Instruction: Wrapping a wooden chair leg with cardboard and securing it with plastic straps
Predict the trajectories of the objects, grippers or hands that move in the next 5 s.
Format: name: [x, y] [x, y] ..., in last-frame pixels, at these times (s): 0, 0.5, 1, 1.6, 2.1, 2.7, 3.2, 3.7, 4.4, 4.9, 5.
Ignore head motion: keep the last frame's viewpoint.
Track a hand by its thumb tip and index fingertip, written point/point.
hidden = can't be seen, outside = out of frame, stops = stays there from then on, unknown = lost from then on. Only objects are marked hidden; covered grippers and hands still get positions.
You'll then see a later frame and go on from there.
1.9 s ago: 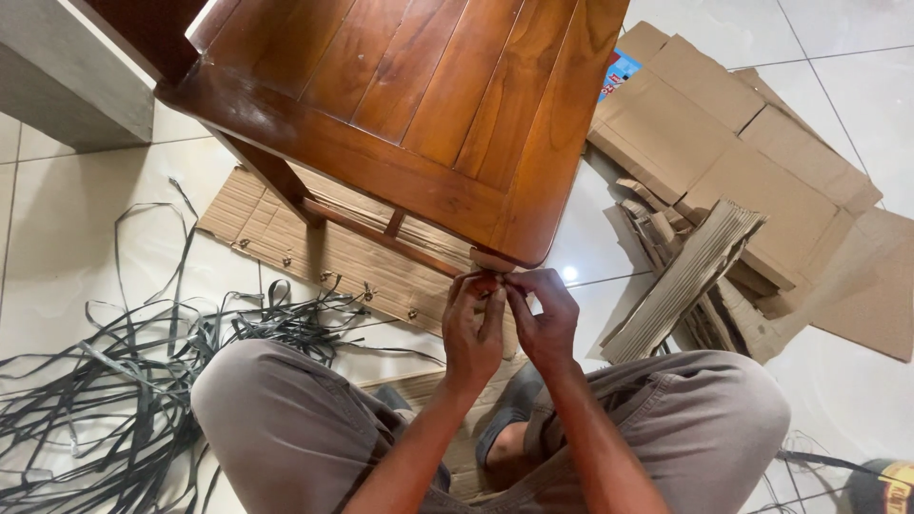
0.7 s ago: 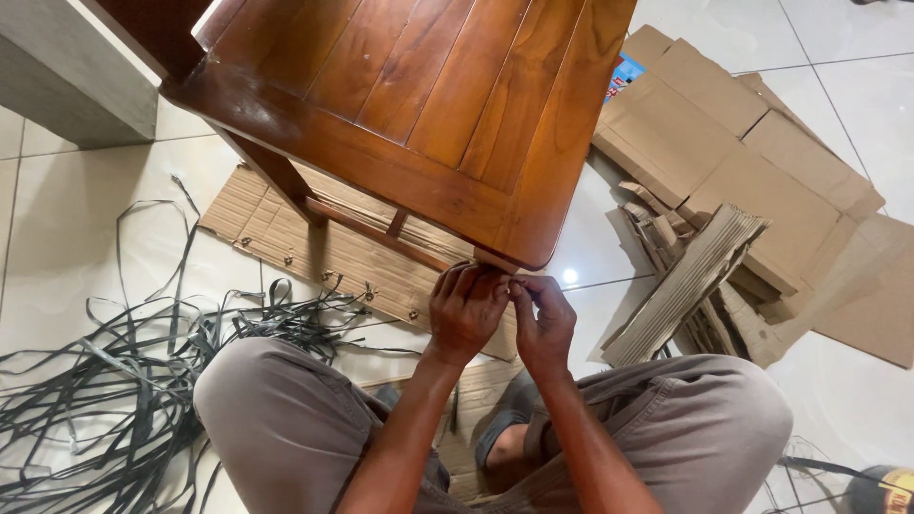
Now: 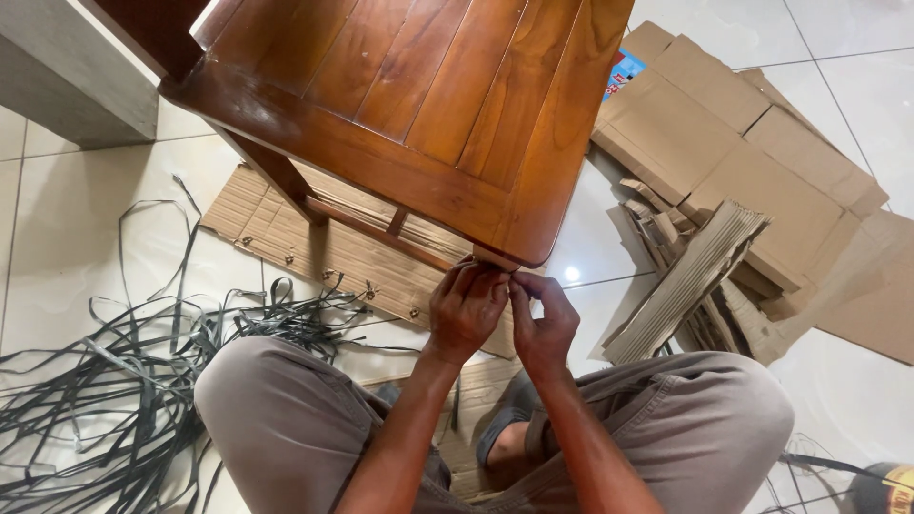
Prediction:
left hand: [504, 274]/[501, 271] [507, 272]/[499, 269] [506, 281]/[502, 276] [508, 281]/[502, 281] [500, 279]/[503, 278] [495, 277]/[496, 275] [494, 278]/[494, 277] [481, 277]/[476, 268] [472, 283]/[472, 275] stops
right hand: [514, 282]/[516, 278] [511, 282]/[510, 279] [514, 288]/[515, 282] [511, 288]/[509, 283] [515, 286]/[513, 282] [532, 279]/[533, 281] [542, 288]/[535, 294] [548, 283]/[549, 277] [498, 298]/[516, 254] stops

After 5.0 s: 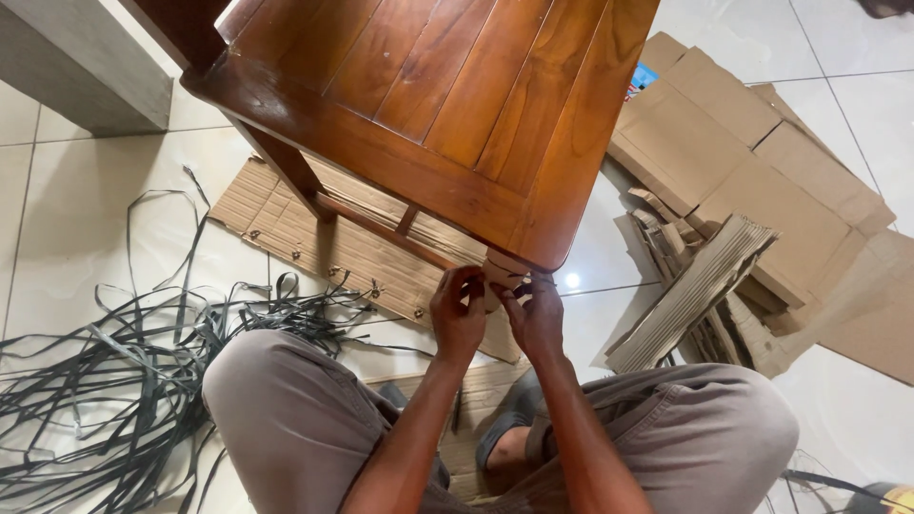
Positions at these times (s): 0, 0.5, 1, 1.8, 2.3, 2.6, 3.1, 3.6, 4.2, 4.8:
black plastic strap: hidden hidden hidden hidden [369, 359] [353, 361] [341, 362] [374, 332] [377, 329] [383, 314]
left hand: [480, 279]/[485, 272] [481, 278]/[486, 271] [481, 283]/[483, 274] [432, 334]/[424, 323] [354, 360]/[339, 352] [345, 371]/[328, 364] [307, 351]/[294, 345] [369, 346]/[369, 333] [372, 348]/[374, 338] [371, 330]/[372, 317]
right hand: [508, 294]/[530, 257] [509, 292]/[529, 258] [503, 292]/[523, 263] [432, 354]/[441, 342] [376, 372]/[389, 360] [371, 376]/[380, 364] [367, 374]/[373, 362] [381, 320]/[367, 324] [375, 318]/[378, 312] [391, 311]/[387, 313]

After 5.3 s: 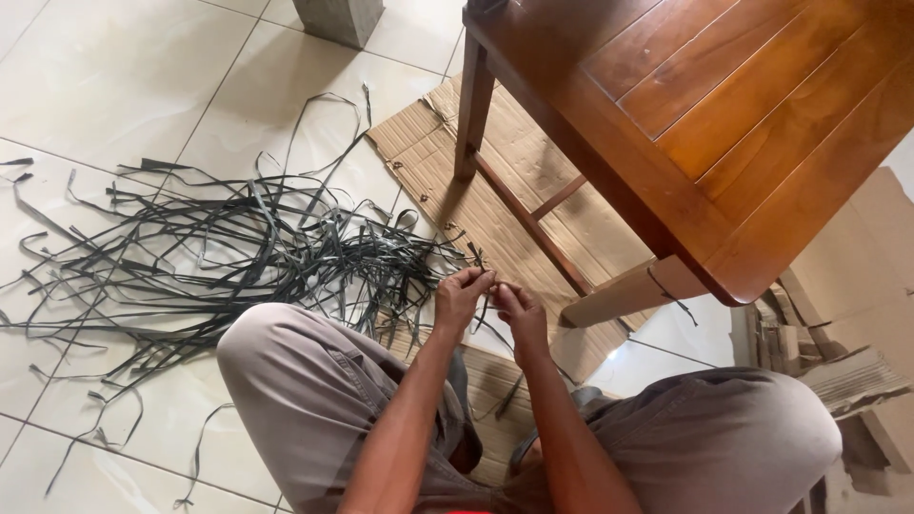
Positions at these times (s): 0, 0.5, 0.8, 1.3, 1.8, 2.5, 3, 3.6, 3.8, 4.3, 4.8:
black plastic strap: [488, 290] [495, 294] [494, 306] [483, 331] [486, 332] [474, 323] [461, 316] [499, 299] [521, 302] [606, 349] [626, 303]
left hand: [496, 277]/[496, 277] [507, 287]/[504, 282] [484, 271]/[482, 272] [415, 251]/[413, 253] [408, 242]/[405, 240] [420, 235]/[414, 228] [465, 254]/[462, 255] [505, 279]/[501, 279] [525, 282]/[521, 280] [599, 312]/[607, 286] [611, 279]/[621, 267]
right hand: [501, 288]/[496, 283] [515, 282]/[513, 284] [544, 279]/[541, 284] [564, 325]/[557, 328] [566, 336]/[564, 341] [527, 363]/[531, 362] [465, 343]/[464, 342] [510, 298]/[501, 300] [526, 307]/[521, 318] [615, 374]/[611, 383] [662, 320]/[657, 324]

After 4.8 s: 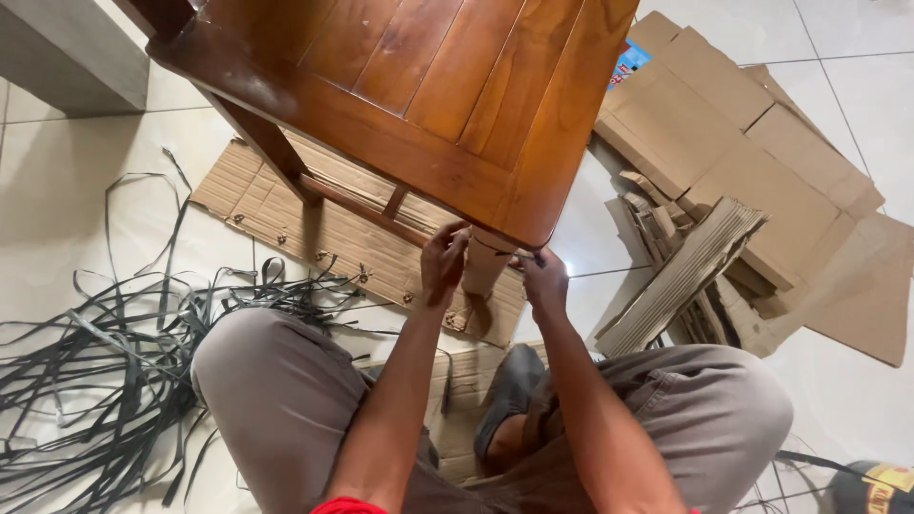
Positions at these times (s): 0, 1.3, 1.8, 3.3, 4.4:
black plastic strap: [488, 253] [482, 288] stops
left hand: [465, 238]/[469, 221] [480, 287]/[479, 286] [489, 282]/[482, 281] [491, 298]/[492, 294] [488, 294]/[490, 296]
right hand: [523, 253]/[523, 257] [500, 275]/[497, 284] [488, 287]/[487, 293] [504, 302]/[499, 291] [496, 305]/[494, 294]

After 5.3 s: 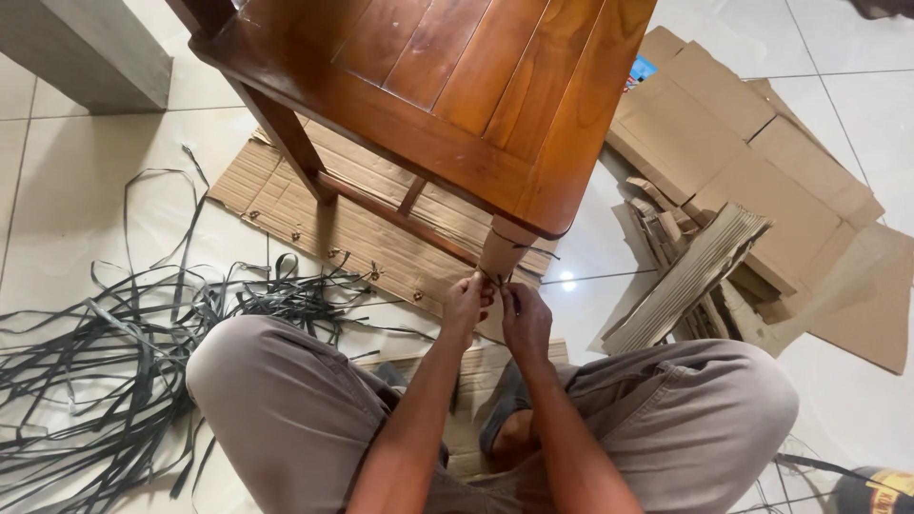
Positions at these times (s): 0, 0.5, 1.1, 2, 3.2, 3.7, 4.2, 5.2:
left hand: [480, 275]/[489, 287] [496, 284]/[495, 286] [493, 294]/[490, 290] [481, 288]/[479, 288] [495, 290]/[504, 293] stops
right hand: [504, 292]/[503, 292] [504, 294]/[503, 287] [501, 301]/[497, 291] [527, 273]/[527, 284] [524, 275]/[531, 281] [528, 267]/[540, 270] [525, 256]/[533, 259] [502, 291]/[503, 286]

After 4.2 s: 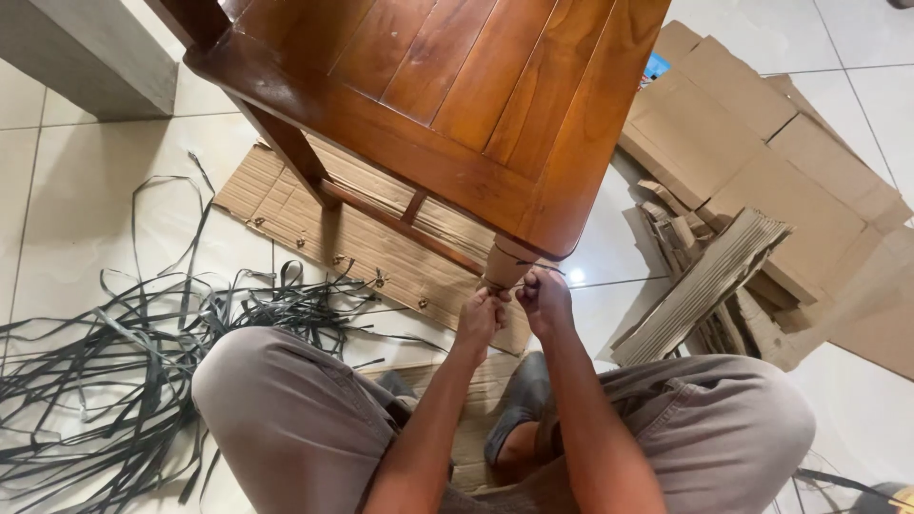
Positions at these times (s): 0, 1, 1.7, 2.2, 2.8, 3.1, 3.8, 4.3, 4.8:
right hand: [533, 267]/[541, 270] [509, 303]/[510, 298] [512, 305]/[510, 305] [516, 306]/[513, 299] [508, 305]/[508, 297] [511, 307]/[510, 297] [512, 303]/[516, 300] stops

